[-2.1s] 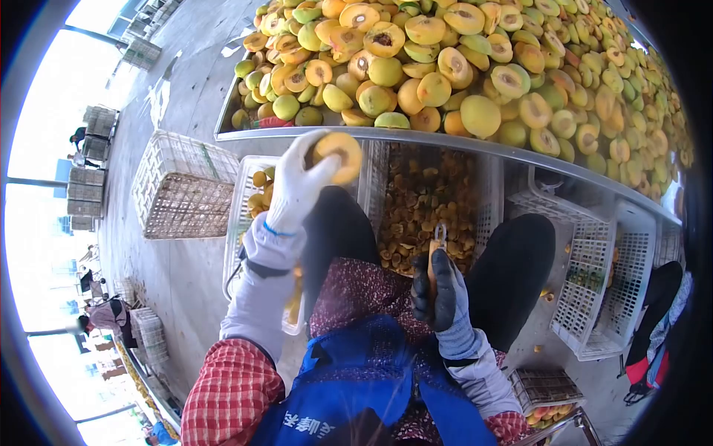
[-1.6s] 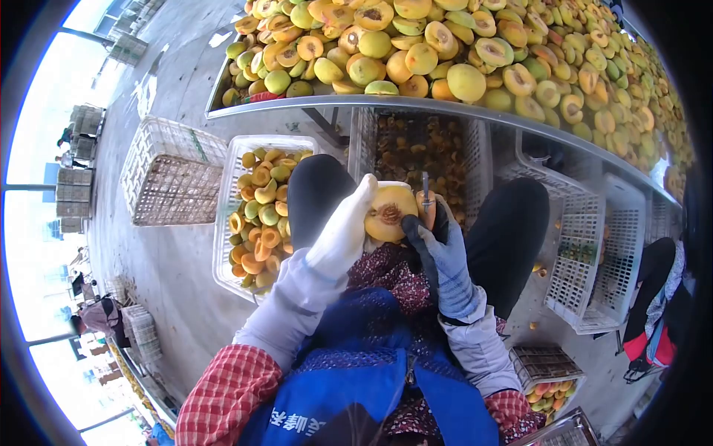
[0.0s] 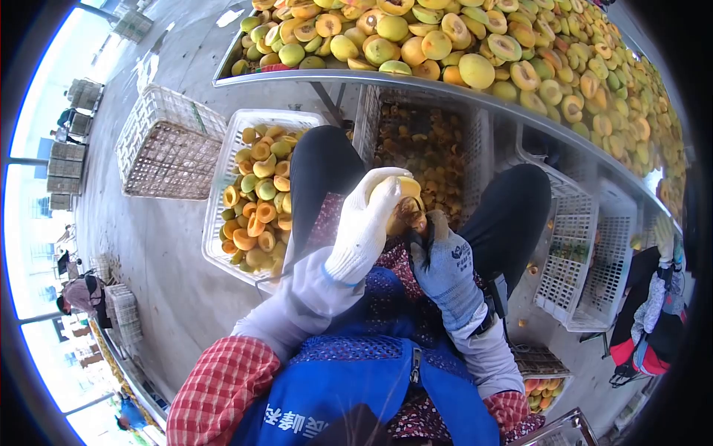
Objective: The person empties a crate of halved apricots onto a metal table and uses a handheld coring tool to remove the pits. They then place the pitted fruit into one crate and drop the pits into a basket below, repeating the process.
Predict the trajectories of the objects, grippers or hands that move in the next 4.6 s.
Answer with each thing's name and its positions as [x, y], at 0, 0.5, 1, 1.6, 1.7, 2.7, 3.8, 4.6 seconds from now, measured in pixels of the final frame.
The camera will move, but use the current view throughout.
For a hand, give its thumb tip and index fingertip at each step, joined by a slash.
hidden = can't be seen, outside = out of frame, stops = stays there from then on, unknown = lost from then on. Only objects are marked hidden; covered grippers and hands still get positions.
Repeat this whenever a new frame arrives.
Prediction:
coring tool with wooden handle: [417, 221] [412, 229] [423, 233] [424, 243] [424, 243] [420, 242] [416, 242] [427, 240]
yellow apricot half: [403, 203] [412, 200] [417, 204] [425, 209] [426, 209] [425, 213] [416, 213] [406, 212]
left hand: [396, 183]/[406, 175] [420, 189]/[423, 182] [429, 204]/[431, 200] [433, 208]/[442, 195] [433, 210]/[441, 197] [434, 215]/[434, 214] [428, 209]/[429, 199] [392, 189]/[401, 186]
right hand: [413, 237]/[423, 220] [413, 253]/[411, 223] [421, 238]/[413, 241] [426, 242]/[411, 254] [429, 241]/[412, 257] [425, 238]/[409, 261] [411, 244]/[400, 254] [413, 264]/[410, 236]

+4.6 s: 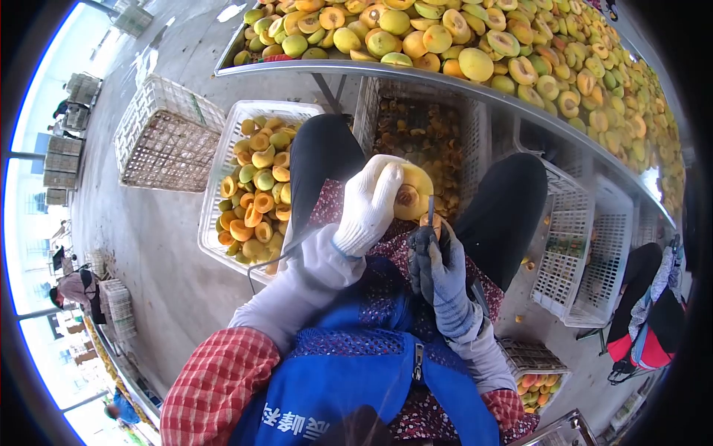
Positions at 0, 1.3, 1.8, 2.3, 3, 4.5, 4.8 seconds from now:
coring tool with wooden handle: [430, 221] [422, 232] [448, 204] [447, 197] [440, 172] [434, 199] [431, 208]
yellow apricot half: [409, 193] [425, 200] [391, 187] hidden hidden hidden hidden
yellow-green apricot half: [295, 45] [295, 45] [295, 45] [295, 45] [296, 38] [428, 169] [432, 176]
left hand: [396, 170]/[404, 168] [431, 187]/[431, 186] [383, 153]/[393, 168] [254, 187]/[247, 192] [302, 37]/[283, 36] [436, 165]/[438, 155] [446, 163]/[448, 168]
right hand: [416, 245]/[413, 218] [433, 226]/[420, 246] [449, 206]/[433, 217] [442, 199]/[428, 212] [441, 173]/[425, 188] [425, 219]/[428, 189] [421, 226]/[416, 207]

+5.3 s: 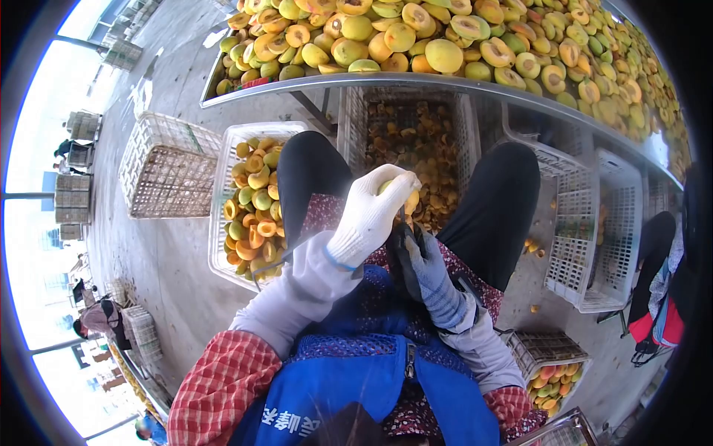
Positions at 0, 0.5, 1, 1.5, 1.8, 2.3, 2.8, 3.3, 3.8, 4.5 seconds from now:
coring tool with wooden handle: [408, 223] [408, 228] [405, 231] [407, 239] [377, 262] [403, 225] [411, 189] [438, 181] [423, 174] [435, 150]
yellow-green apricot half: [401, 195] [403, 201] [413, 205] [414, 207] [407, 216] [259, 186] hidden hidden hidden hidden
green-skinned apricot half: [364, 67] [364, 67] [364, 67] [364, 67] [364, 67] [364, 67] [365, 66] [366, 65] [372, 62] [376, 148]
left hand: [408, 178]/[418, 187] [411, 187]/[417, 194] [422, 193]/[430, 199] [420, 196]/[430, 198] [400, 179]/[422, 201] [261, 181]/[258, 170] [380, 80]/[375, 57] [366, 73]/[368, 51] [381, 69]/[360, 54] [364, 119]/[377, 132]
right hand: [395, 243]/[388, 222] [398, 244]/[391, 228] [415, 233]/[402, 237] [414, 231]/[407, 263] [397, 245]/[384, 282] [417, 212]/[394, 238] [421, 188]/[395, 208] [451, 184]/[420, 198] [432, 177]/[406, 188] [426, 156]/[420, 156]

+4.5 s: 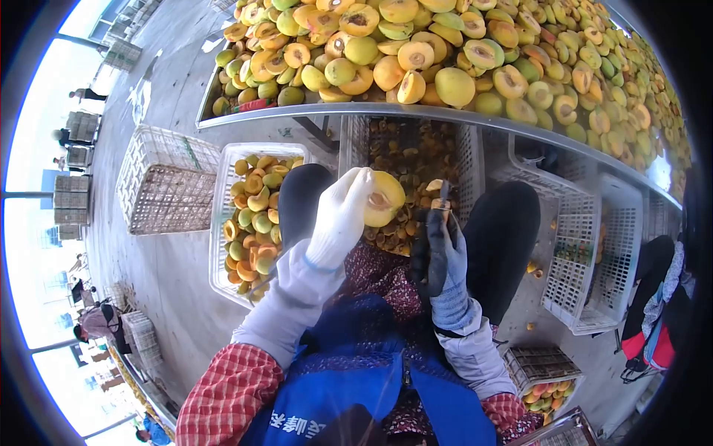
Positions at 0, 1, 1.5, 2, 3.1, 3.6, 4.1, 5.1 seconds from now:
coring tool with wooden handle: [441, 206] [401, 267] [412, 281] [417, 278] [406, 294] [420, 280] [418, 259] [417, 236]
green-skinned apricot half: [380, 198] [391, 255] [398, 261] [406, 260] [413, 266] [384, 247] hidden hidden
left hand: [369, 174]/[381, 184] [373, 242]/[392, 229] [405, 249]/[409, 242] [403, 243]/[412, 235] [425, 262]/[434, 255] [355, 213]/[391, 222] [301, 176]/[295, 172] [366, 192]/[386, 192]
right hand: [432, 215]/[425, 210] [395, 286]/[409, 276] [399, 301]/[417, 270] [402, 298]/[420, 269] [417, 288]/[399, 309] [434, 269]/[407, 294] [426, 257]/[405, 275] [407, 251]/[415, 235]

